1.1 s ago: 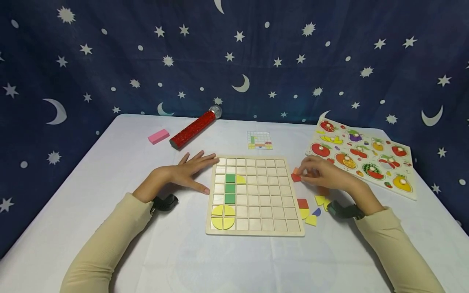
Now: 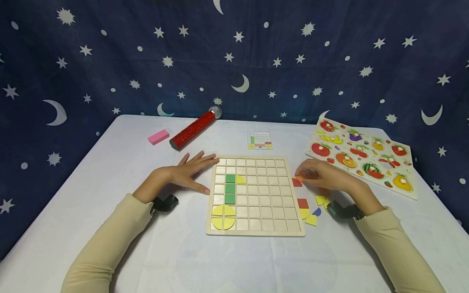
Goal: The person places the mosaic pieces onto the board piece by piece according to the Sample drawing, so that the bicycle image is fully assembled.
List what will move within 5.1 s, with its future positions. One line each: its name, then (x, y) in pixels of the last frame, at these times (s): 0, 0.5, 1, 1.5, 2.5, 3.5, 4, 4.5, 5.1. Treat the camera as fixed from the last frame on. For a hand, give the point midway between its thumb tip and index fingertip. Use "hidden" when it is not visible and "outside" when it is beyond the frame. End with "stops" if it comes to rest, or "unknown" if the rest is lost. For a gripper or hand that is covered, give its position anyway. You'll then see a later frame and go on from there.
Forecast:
orange square tile: (300, 178) (302, 175) (293, 183) (275, 198) (247, 211) (242, 211) stops
right hand: (301, 181) (302, 179) (292, 187) (275, 203) (249, 217) (245, 215) (263, 197) (286, 180) (307, 177)

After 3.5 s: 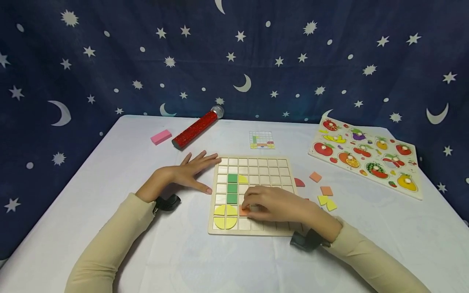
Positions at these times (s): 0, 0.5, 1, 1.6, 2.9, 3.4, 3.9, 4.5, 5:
orange square tile: (315, 177) (315, 177) hidden hidden (302, 174) (290, 182) (270, 200) (259, 211) (257, 211)
right hand: (246, 215) (265, 197) (288, 180) (309, 177) (302, 177) (291, 186) (271, 203) (260, 216) (259, 215)

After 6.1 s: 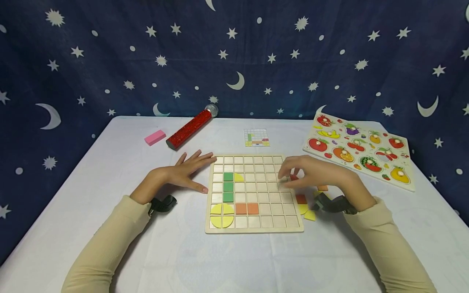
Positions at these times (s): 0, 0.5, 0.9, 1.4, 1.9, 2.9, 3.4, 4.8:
orange square tile: (322, 188) (322, 188) (321, 186) (311, 180) (308, 179) (291, 187) (275, 202) (265, 208)
right hand: (285, 186) (311, 181) (320, 186) (312, 183) (309, 182) (293, 191) (276, 206) (268, 210)

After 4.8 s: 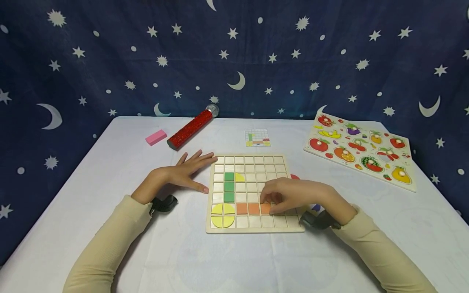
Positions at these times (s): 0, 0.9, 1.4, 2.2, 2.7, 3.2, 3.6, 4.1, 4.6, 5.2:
red quarter-circle tile: (295, 177) (294, 177) (293, 178) (294, 175) (297, 173) (297, 174) (298, 176) (288, 184) (279, 194) (276, 197)
right hand: (268, 210) (291, 185) (297, 183) (296, 179) (298, 177) (299, 179) (299, 180) (289, 189) (281, 200) (277, 203)

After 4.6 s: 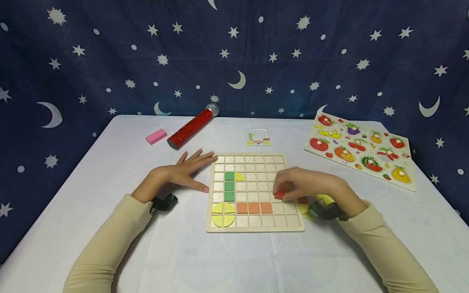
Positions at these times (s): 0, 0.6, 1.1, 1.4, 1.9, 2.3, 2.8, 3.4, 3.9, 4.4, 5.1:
red square tile: (303, 200) (303, 200) (303, 200) (303, 200) (302, 198) (299, 188) (300, 186) (293, 191) (288, 195) stops
right hand: (281, 200) (278, 202) (282, 200) (289, 192) (302, 194) (301, 188) (302, 190) (294, 195) (288, 199) (290, 198) (298, 191)

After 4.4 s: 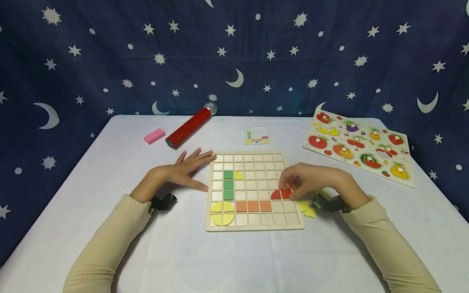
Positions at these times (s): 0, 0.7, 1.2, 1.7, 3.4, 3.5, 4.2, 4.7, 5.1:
yellow quarter-circle tile: hidden hidden (319, 193) (309, 185) (303, 185) (302, 184) (295, 184) (283, 199) (280, 205)
right hand: (289, 196) (296, 189) (313, 188) (309, 183) (305, 187) (305, 187) (299, 187) (287, 203) (284, 208)

